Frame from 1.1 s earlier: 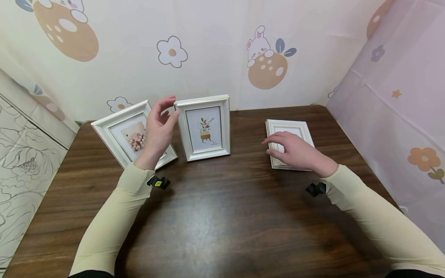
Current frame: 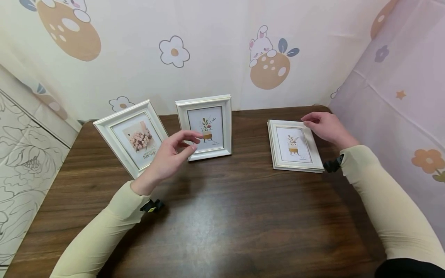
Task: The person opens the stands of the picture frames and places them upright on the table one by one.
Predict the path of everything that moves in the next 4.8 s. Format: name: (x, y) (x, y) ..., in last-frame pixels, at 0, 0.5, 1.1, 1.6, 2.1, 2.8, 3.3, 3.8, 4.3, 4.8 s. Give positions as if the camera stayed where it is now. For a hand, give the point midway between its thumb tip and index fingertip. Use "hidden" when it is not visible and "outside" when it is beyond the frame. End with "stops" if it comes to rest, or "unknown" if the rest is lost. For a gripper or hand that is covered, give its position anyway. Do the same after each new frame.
white picture frame with potted plant print: (293, 144) (293, 145) (293, 148) (292, 150) (291, 151) (290, 153) (292, 150) (292, 153) (291, 152) (290, 158)
left hand: (205, 141) (213, 166) (212, 177) (211, 174) (205, 164) stops
right hand: (311, 121) (315, 124) (312, 128) (312, 129) (307, 132) (310, 130) (314, 125) (317, 122) (318, 121) (325, 131)

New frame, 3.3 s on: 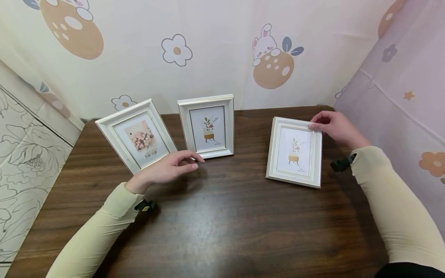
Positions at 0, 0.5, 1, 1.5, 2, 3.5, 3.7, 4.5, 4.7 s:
white picture frame with potted plant print: (295, 151) (295, 154) (294, 154) (293, 160) (296, 165) (301, 183) (299, 174) (290, 173) (293, 173)
left hand: (207, 165) (206, 165) (207, 165) (207, 165) (207, 167) (241, 177) (252, 180) (277, 195) (278, 199)
right hand: (318, 125) (321, 123) (322, 121) (329, 133) (332, 139) (325, 127) (324, 117) (319, 118) (320, 119)

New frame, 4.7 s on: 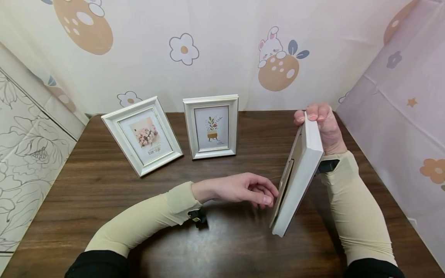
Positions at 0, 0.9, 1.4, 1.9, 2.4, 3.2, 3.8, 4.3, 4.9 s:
white picture frame with potted plant print: (297, 175) (307, 179) (307, 181) (301, 179) (288, 166) (281, 146) (290, 133) (298, 129) (301, 129)
left hand: (280, 200) (272, 203) (266, 196) (267, 191) (260, 180) (242, 161) (229, 167) (209, 163) (198, 162)
right hand: (325, 121) (332, 125) (333, 127) (328, 129) (320, 123) (318, 115) (329, 110) (339, 106) (342, 108)

